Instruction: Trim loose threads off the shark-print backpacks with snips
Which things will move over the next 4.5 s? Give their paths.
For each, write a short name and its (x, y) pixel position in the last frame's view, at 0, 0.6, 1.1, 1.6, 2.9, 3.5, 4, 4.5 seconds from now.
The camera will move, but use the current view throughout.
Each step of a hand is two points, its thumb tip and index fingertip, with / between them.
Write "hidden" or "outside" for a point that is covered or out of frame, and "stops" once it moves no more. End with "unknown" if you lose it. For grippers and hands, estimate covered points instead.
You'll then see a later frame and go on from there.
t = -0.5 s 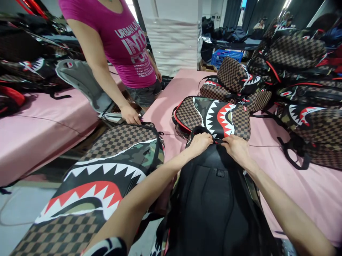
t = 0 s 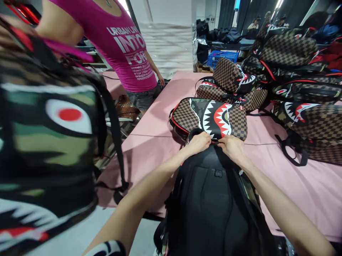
shark-print backpack with black padded back: (215, 199) (214, 200) (214, 202) (214, 215) (208, 214) (216, 234) (212, 250) outside
small black thread snips: (216, 142) (215, 142) (213, 143) hidden (191, 224) (233, 173) (228, 229) (240, 241)
left hand: (210, 142)/(209, 144) (208, 143)/(210, 143) (202, 141)/(209, 140) (169, 150)/(177, 156) (172, 154)/(173, 148) (214, 186)/(214, 175) (219, 179)/(211, 178) (209, 232)/(204, 232)
right hand: (219, 143)/(219, 142) (216, 143)/(217, 143) (218, 143)/(217, 143) (208, 200)/(207, 199) (181, 225)/(181, 218) (232, 177)/(226, 174) (237, 223)/(232, 222) (253, 245)/(232, 226)

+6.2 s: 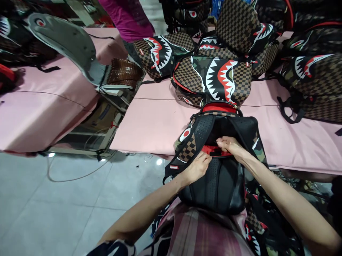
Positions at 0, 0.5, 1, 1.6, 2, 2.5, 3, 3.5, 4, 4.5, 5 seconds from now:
shark-print backpack with black padded back: (216, 165) (217, 169) (218, 170) (218, 170) (217, 168) (220, 159) (224, 155) (219, 166) (219, 166) (216, 164) (219, 163)
small black thread snips: hidden hidden hidden hidden hidden (232, 138) (240, 145) (244, 135) (235, 134) (237, 133) (240, 133)
left hand: (209, 163)/(214, 160) (216, 152)/(215, 154) (211, 149)/(213, 151) (213, 146)/(212, 154) (213, 153)/(217, 152) (217, 150)/(217, 149) unknown
right hand: (217, 145)/(217, 146) (224, 145)/(222, 142) (225, 151)/(222, 153) (225, 146)/(222, 149) (228, 142)/(226, 142) (229, 137)/(227, 142) (240, 145)/(234, 147) (241, 136)/(241, 140) (235, 136)/(233, 134) (222, 133)/(223, 137) (237, 134)/(235, 131)

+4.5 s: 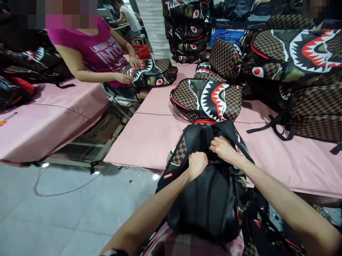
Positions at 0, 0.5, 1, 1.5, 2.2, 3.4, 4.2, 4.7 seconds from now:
small black thread snips: (227, 149) (229, 149) (214, 144) (212, 144) hidden hidden hidden hidden
right hand: (212, 149)/(213, 152) (226, 149)/(225, 147) (215, 145)/(214, 145) (214, 145)/(212, 144) (212, 146)/(212, 148) (213, 146)/(212, 146) stops

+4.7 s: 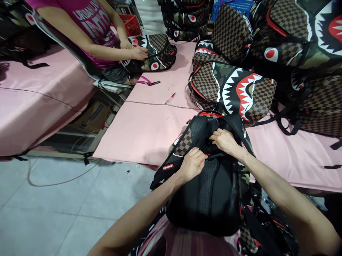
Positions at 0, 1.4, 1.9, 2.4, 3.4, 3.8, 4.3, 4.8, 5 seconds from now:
shark-print backpack with black padded back: (205, 176) (207, 165) (215, 184) (209, 169) (207, 171) (206, 170) (206, 170) (200, 171) (201, 173)
small black thread snips: hidden (235, 240) outside (249, 213) (261, 223) (194, 173) (184, 166) (181, 168) (186, 174)
left hand: (205, 159)/(208, 160) (181, 218)/(185, 203) (195, 246)/(198, 228) (182, 191)/(179, 175) (178, 170)/(179, 165) (177, 167)/(177, 167) (175, 167)/(177, 167) (176, 168)/(178, 168) (171, 170)/(172, 175)
right hand: (212, 141)/(211, 141) (232, 239)/(237, 219) outside/(215, 252) (245, 210)/(247, 201) (253, 213)/(255, 203) (193, 178)/(196, 170) (185, 170)/(186, 166) (182, 170)/(183, 171) (188, 177)/(188, 173)

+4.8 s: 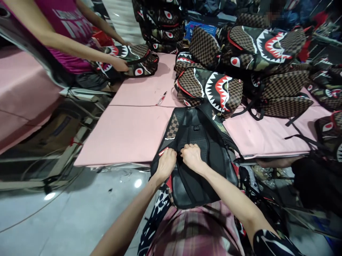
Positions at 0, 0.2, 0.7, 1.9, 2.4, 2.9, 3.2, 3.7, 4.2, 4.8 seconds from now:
shark-print backpack with black padded back: (197, 158) (198, 158) (202, 158) (163, 140) (157, 131) (160, 145) (166, 154) (166, 162) (161, 160) (188, 158)
small black thread snips: (181, 153) (186, 156) (238, 146) (173, 92) (159, 95) (181, 101) (205, 127) (197, 125) (203, 129) (283, 152)
black ballpoint pen: (163, 96) (163, 96) (163, 96) (163, 96) (163, 96) (181, 93) (212, 126) (203, 125) (210, 129) (300, 153)
left hand: (176, 155)/(177, 156) (173, 154)/(174, 160) (173, 155)/(165, 142) (108, 127)/(111, 129) (124, 134)/(124, 131) (113, 122)/(114, 121) (182, 120)/(179, 120) (178, 135)/(177, 137) (182, 116)/(173, 116) (181, 118)/(170, 126)
right hand: (183, 153)/(183, 155) (189, 158)/(188, 156) (236, 144)/(238, 136) (173, 94)/(172, 96) (164, 92)/(163, 93) (178, 98)/(181, 103) (198, 125)/(201, 131) (190, 124)/(190, 126) (196, 127)/(195, 130) (256, 141)/(252, 139)

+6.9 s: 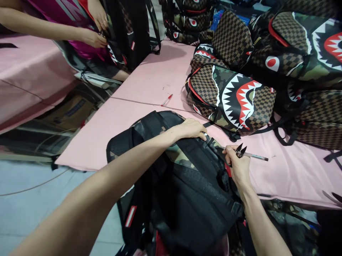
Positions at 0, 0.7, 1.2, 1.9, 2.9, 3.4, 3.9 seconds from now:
shark-print backpack with black padded back: (182, 188) (176, 203) (166, 207) (167, 205) stops
small black thread snips: (240, 151) (221, 163) (212, 172) (210, 173) (208, 175) (209, 175) (206, 172)
black ballpoint pen: (251, 155) (236, 166) (225, 178) (222, 182) (219, 188) (221, 185) (220, 184)
left hand: (207, 139)/(206, 136) (208, 147)/(198, 142) (205, 149)/(196, 143) stops
right hand: (228, 146)/(226, 150) (211, 156)/(210, 157) (205, 165)/(204, 163) (204, 165)/(203, 165) (204, 167)/(202, 167) (203, 166)/(201, 164) (203, 165)/(200, 164)

